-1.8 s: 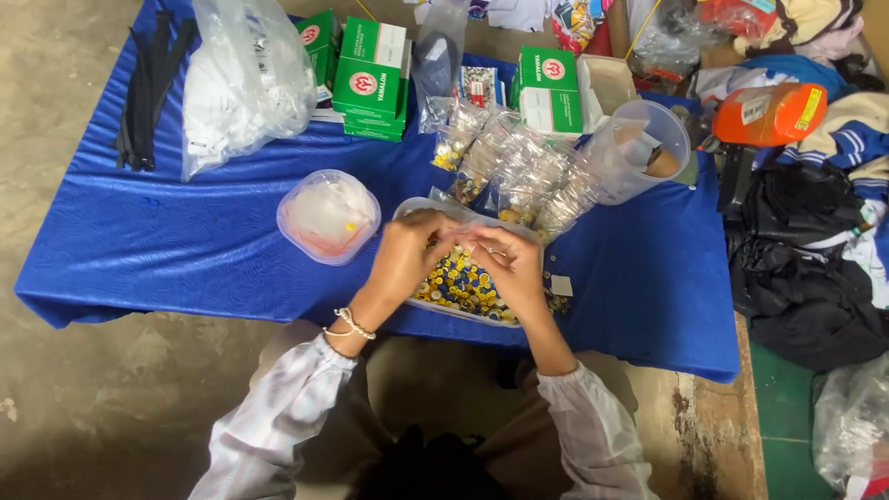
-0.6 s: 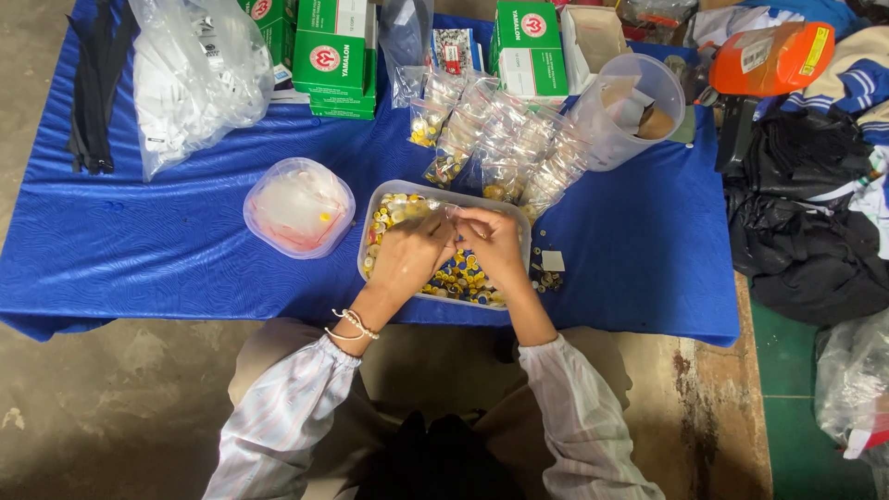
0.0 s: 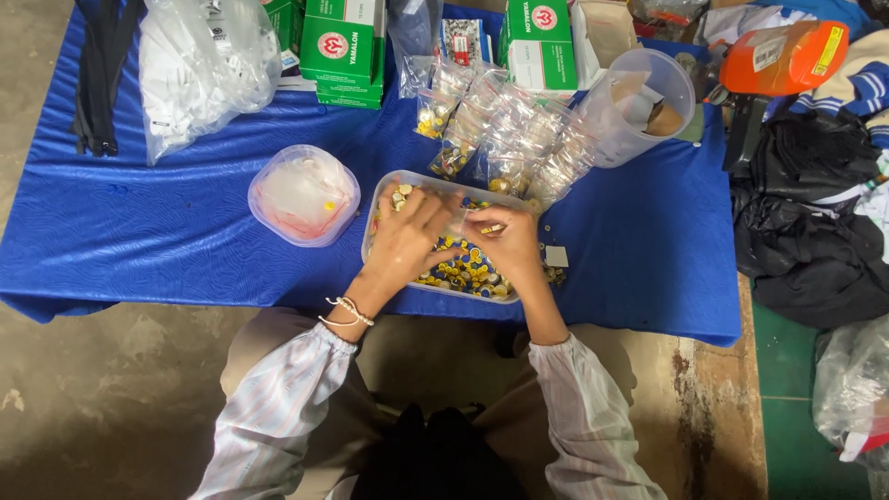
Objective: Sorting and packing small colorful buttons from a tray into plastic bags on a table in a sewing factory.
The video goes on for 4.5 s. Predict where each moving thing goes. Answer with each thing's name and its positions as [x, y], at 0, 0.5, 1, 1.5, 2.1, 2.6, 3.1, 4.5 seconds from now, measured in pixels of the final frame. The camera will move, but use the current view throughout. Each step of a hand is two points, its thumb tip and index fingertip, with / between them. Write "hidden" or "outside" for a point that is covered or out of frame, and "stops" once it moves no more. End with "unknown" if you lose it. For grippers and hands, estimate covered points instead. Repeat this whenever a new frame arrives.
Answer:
small clear zip bag: [457, 221] [393, 184] [425, 206] [459, 234] [450, 229] [434, 212] [446, 223] [443, 235]
left hand: [462, 249]/[450, 213] [411, 199]/[391, 160] [435, 230]/[433, 184] [463, 255]/[461, 218] [465, 240]/[454, 206] [447, 224]/[438, 184] [453, 239]/[448, 201] [466, 261]/[462, 219]
right hand: [460, 223]/[465, 214] [390, 259]/[400, 218] [431, 256]/[428, 240] [479, 247]/[477, 229] [480, 211]/[460, 193] [426, 270]/[422, 233] [477, 241]/[469, 235] [469, 227]/[459, 225]

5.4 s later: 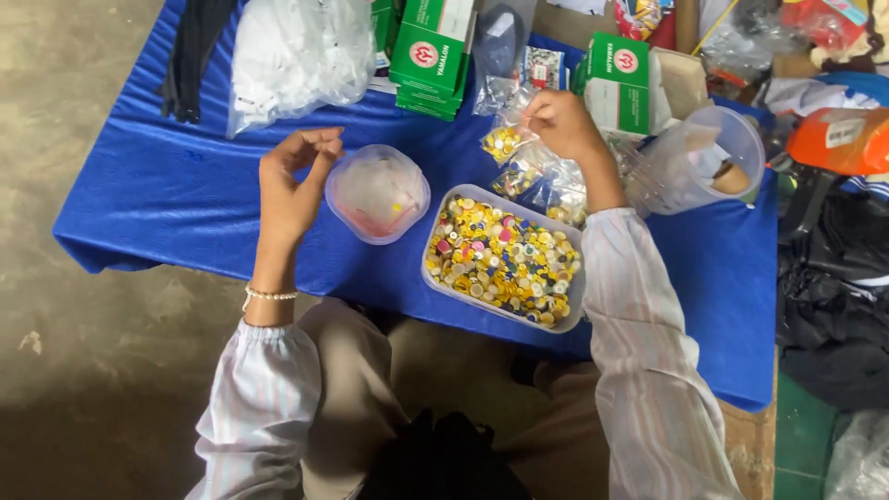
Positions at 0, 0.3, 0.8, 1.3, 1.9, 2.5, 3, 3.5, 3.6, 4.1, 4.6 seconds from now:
small clear zip bag: [507, 135] [496, 149] stops
small clear zip bag: hidden hidden [374, 184] [442, 198] [531, 265] [528, 257] [545, 247] [526, 239] [533, 245] [526, 257] [497, 228]
left hand: [336, 141]/[341, 138] [341, 180]/[324, 171] [353, 182]/[350, 178] [407, 197]/[413, 191] [525, 281]/[540, 249] [533, 272]/[548, 240] [553, 270]/[550, 260] [538, 266]/[520, 267] [545, 271]/[531, 256] [526, 281]/[537, 236] [503, 246]/[503, 214]
right hand: [526, 120]/[522, 120] [507, 139]/[501, 139] [535, 166]/[536, 156] [571, 262]/[572, 248] [535, 260]/[535, 252] [545, 252]/[541, 242] [539, 254]/[555, 245] [539, 253]/[536, 241] [538, 254]/[540, 245] [526, 270]/[536, 253] [514, 281]/[524, 283]

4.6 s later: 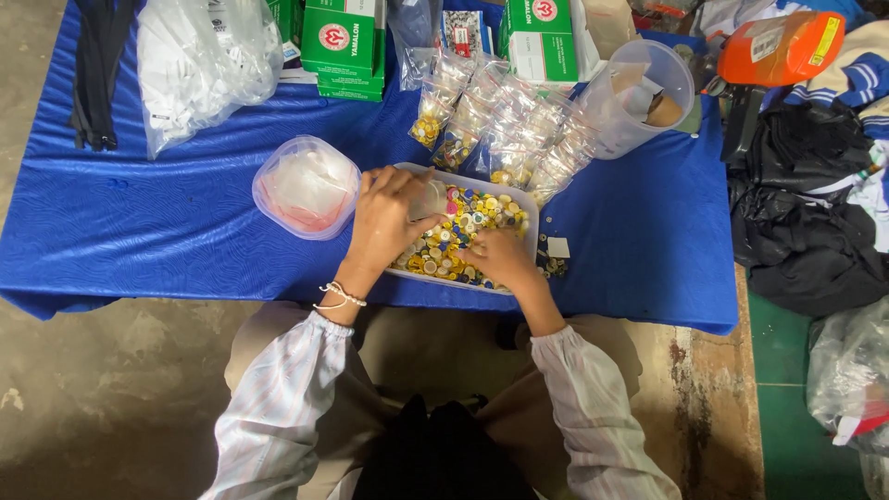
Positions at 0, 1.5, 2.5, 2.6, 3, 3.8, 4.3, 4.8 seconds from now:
small clear zip bag: [426, 201] [457, 218] [443, 209] [453, 214] [472, 224] [436, 207] [447, 213] [464, 218]
left hand: [437, 218]/[429, 186] [466, 229]/[461, 189] [461, 220]/[455, 187] [465, 227]/[460, 195] [476, 236]/[472, 212] [451, 219]/[431, 163] [463, 225]/[447, 169] [476, 231]/[471, 180]
right hand: [461, 251]/[474, 251] [460, 212]/[462, 196] [452, 262]/[453, 252] [466, 251]/[470, 239] [476, 225]/[478, 205] [457, 250]/[463, 248] [470, 243]/[463, 235] [472, 205]/[468, 194]

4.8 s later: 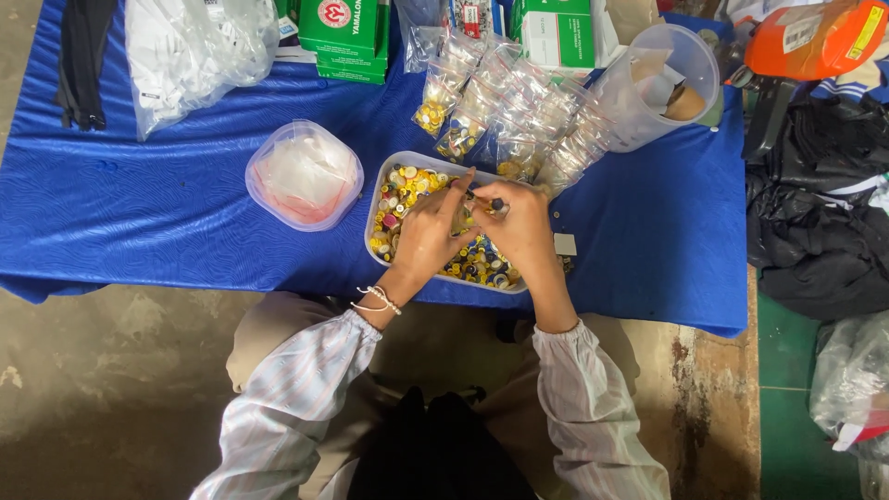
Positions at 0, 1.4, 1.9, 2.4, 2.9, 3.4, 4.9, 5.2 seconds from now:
small clear zip bag: [465, 214] [469, 216] [446, 208] [452, 196] [482, 165] [423, 101] [429, 116] [429, 116]
left hand: [478, 227]/[475, 174] [480, 229]/[479, 175] [476, 215]/[456, 167] [454, 219]/[448, 199] [335, 141]/[333, 112] [287, 150]/[277, 127] [481, 205]/[470, 204] [460, 204]/[455, 213]
right hand: [475, 201]/[471, 189] [477, 210]/[480, 196] [454, 216]/[449, 201] [477, 187]/[481, 188] [493, 191]/[481, 170] [425, 96]/[426, 96] [481, 201]/[483, 204] [496, 197]/[486, 187]

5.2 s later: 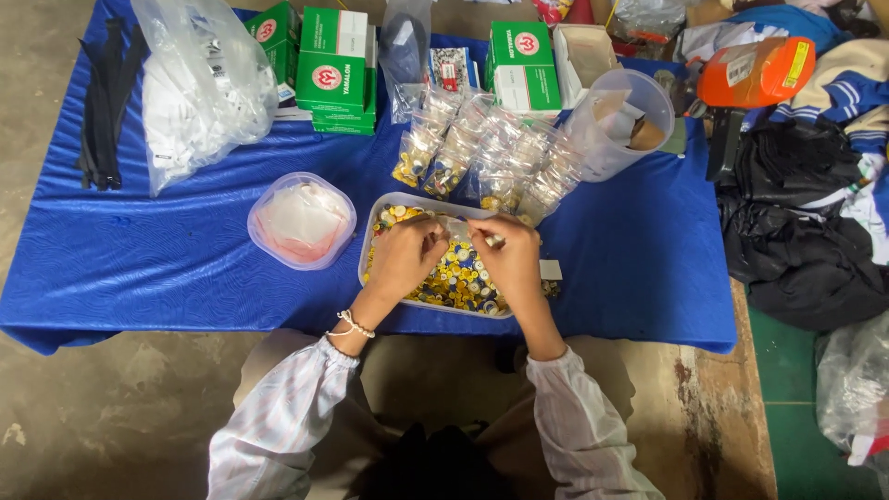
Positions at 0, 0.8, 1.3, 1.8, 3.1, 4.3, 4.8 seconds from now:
small clear zip bag: [457, 229] [449, 240] [395, 209] [411, 222] [428, 231] [452, 241] [448, 247]
left hand: [442, 236]/[439, 245] [452, 257]/[448, 214] [408, 223]/[399, 183] [422, 237]/[419, 193] [442, 244]/[435, 202] [452, 252]/[449, 217] [447, 261]/[448, 215]
right hand: [475, 228]/[466, 220] [460, 247]/[464, 232] [406, 264]/[414, 233] [424, 280]/[419, 273] [439, 293]/[466, 258] [473, 234]/[459, 221] [465, 244]/[456, 235]

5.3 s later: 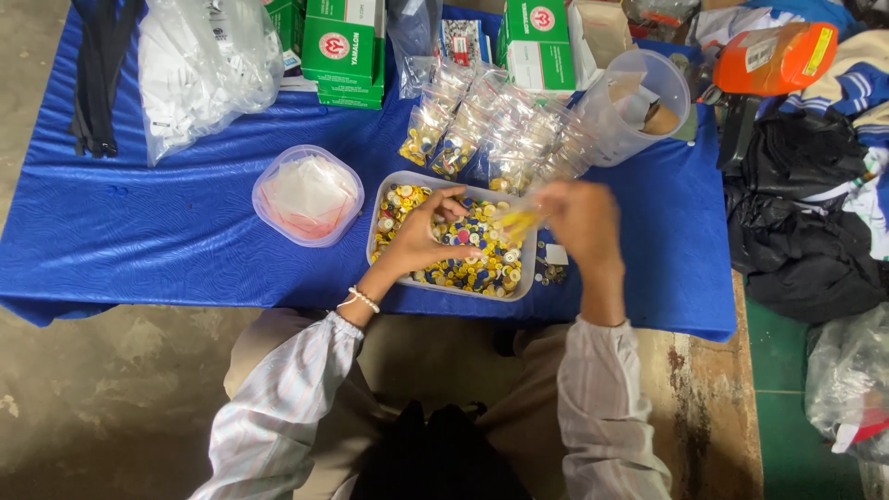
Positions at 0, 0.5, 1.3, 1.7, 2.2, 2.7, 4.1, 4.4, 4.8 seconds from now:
small clear zip bag: [520, 217] [658, 173] [588, 165] stops
small clear zip bag: hidden hidden hidden hidden hidden [426, 194] [473, 204] [481, 212] [478, 220]
left hand: [480, 256]/[464, 197] [471, 227]/[465, 187] [415, 202]/[420, 179] [292, 205]/[282, 172] [308, 168]/[298, 166] [402, 163]/[400, 174] [474, 233]/[461, 232] [479, 233]/[480, 235] [464, 223]/[458, 233]
right hand: [536, 197]/[534, 199] [663, 157]/[659, 156] [616, 154]/[624, 146] [616, 173]/[624, 173] [537, 244]/[546, 244] [454, 221]/[448, 211] [473, 224]/[476, 219] [475, 226]/[480, 224] [487, 224]/[491, 219]

